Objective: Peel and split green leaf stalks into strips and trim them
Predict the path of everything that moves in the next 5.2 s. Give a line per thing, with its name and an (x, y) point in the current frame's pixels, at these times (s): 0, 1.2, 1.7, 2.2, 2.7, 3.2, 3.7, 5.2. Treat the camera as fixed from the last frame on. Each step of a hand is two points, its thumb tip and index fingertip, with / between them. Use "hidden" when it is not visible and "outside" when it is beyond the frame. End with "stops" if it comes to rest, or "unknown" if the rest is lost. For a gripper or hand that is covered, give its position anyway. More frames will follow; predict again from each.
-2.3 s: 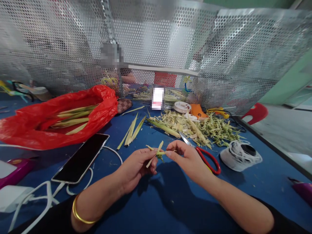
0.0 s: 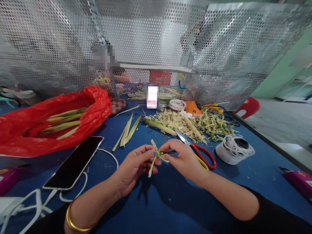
star-shaped woven leaf knot: (158, 154) (155, 151) (150, 152) (150, 153) (156, 153) (156, 158) (158, 163) (160, 165)
left hand: (157, 151)/(158, 152) (159, 153)/(157, 151) (153, 146)/(148, 156) (153, 148)/(150, 158) (157, 153)/(159, 150) (161, 156)/(159, 162) (165, 166)/(161, 170) unknown
right hand: (160, 155)/(161, 154) (161, 154)/(160, 155) (162, 148)/(159, 150) (162, 153)/(160, 154) (161, 153)/(159, 155) (160, 154)/(160, 157) (157, 159)/(156, 158) (180, 162)/(177, 161)

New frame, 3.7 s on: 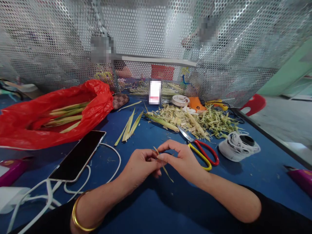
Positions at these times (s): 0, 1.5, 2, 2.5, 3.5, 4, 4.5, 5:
pale green leaf strip: (130, 105) (130, 105) (133, 102) (135, 98) (178, 109) (178, 98) (166, 98) (182, 104)
right hand: (159, 154)/(158, 153) (183, 157)/(179, 156) (183, 152)/(180, 154) (189, 146)/(185, 141) (184, 122)/(178, 119) (184, 117)/(184, 126) (184, 119)/(184, 127) (192, 117)/(190, 122)

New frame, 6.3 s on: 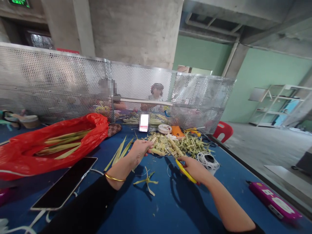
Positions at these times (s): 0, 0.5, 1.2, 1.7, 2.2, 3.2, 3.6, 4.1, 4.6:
pale green leaf strip: (153, 141) (152, 140) (156, 147) (157, 146) (156, 146) (149, 140) (144, 135) (151, 139) (154, 142)
red and yellow scissors: (179, 163) (176, 158) (173, 164) (174, 163) (175, 161) (177, 157) stops
left hand: (154, 142)/(153, 145) (152, 141)/(152, 144) (157, 146)/(158, 148) (158, 148)/(159, 148) (159, 146)/(158, 149) (143, 135)/(141, 136) (136, 133)/(134, 134) (142, 138)/(142, 138) (148, 141)/(148, 142)
right hand: (183, 170)/(177, 161) (170, 161)/(171, 154) (167, 165)/(168, 160) (167, 164)/(167, 159) (167, 162)/(168, 157) (178, 153)/(171, 153) (178, 158)/(169, 157) (171, 157)/(169, 158) (172, 154)/(171, 157)

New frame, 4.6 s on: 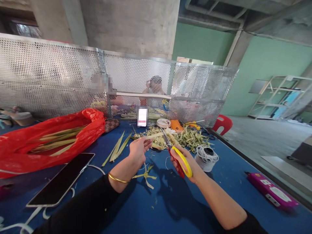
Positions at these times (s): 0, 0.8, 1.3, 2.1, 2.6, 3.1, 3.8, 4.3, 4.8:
pale green leaf strip: (152, 136) (159, 143) (152, 182) (145, 169) (152, 163) (144, 159) (139, 163) stops
red and yellow scissors: (175, 153) (175, 161) stops
left hand: (145, 136)/(146, 136) (157, 136)/(154, 132) (152, 163)/(147, 156) (151, 164)/(151, 169) (151, 165)/(152, 169) (154, 163)/(152, 162) (152, 163)/(148, 173) stops
right hand: (170, 148)/(170, 151) (176, 162)/(177, 158) (144, 161)/(146, 155) (150, 158)/(151, 164) (157, 155)/(155, 150) (155, 162)/(156, 169) (150, 169)/(150, 178) (148, 169)/(150, 178) (151, 166)/(149, 175)

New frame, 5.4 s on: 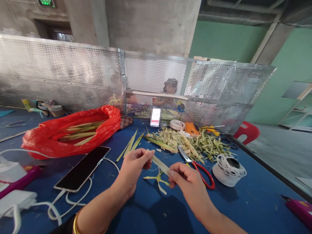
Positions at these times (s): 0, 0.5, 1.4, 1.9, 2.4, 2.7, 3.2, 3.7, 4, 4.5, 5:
pale green leaf strip: (160, 164) (161, 159) (161, 160) (162, 158) (164, 157) (166, 158) (170, 157) (170, 156) (168, 155) (163, 156) (164, 159)
left hand: (156, 150)/(151, 161) (158, 152)/(158, 160) (165, 165)/(164, 172) (168, 168)/(165, 174) (169, 171)/(168, 175) (170, 170)/(171, 173) (167, 171)/(166, 171) (171, 171)/(168, 178) (169, 168)/(168, 177) (169, 167)/(166, 172) (170, 170)/(168, 177)
right hand: (168, 169)/(169, 178) (169, 167)/(168, 173) (173, 173)/(166, 176) (171, 175)/(168, 178) (170, 174)/(172, 173) (168, 173)/(171, 168) (170, 174)/(170, 170) (170, 171)/(170, 169) (168, 170)/(171, 169) (171, 173)/(171, 169) (172, 173)/(168, 176)

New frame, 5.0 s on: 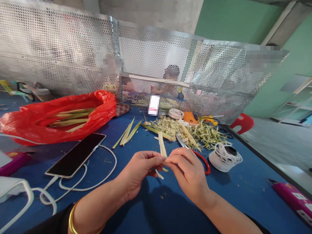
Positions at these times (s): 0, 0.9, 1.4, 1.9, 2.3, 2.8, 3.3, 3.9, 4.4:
right hand: (170, 160)/(166, 163) (168, 158)/(170, 162) (167, 156)/(170, 162) (167, 157)/(169, 164) (170, 155)/(170, 154) (172, 161)/(166, 162) (170, 157)/(171, 162) (170, 156)/(171, 153) (171, 159)/(167, 158)

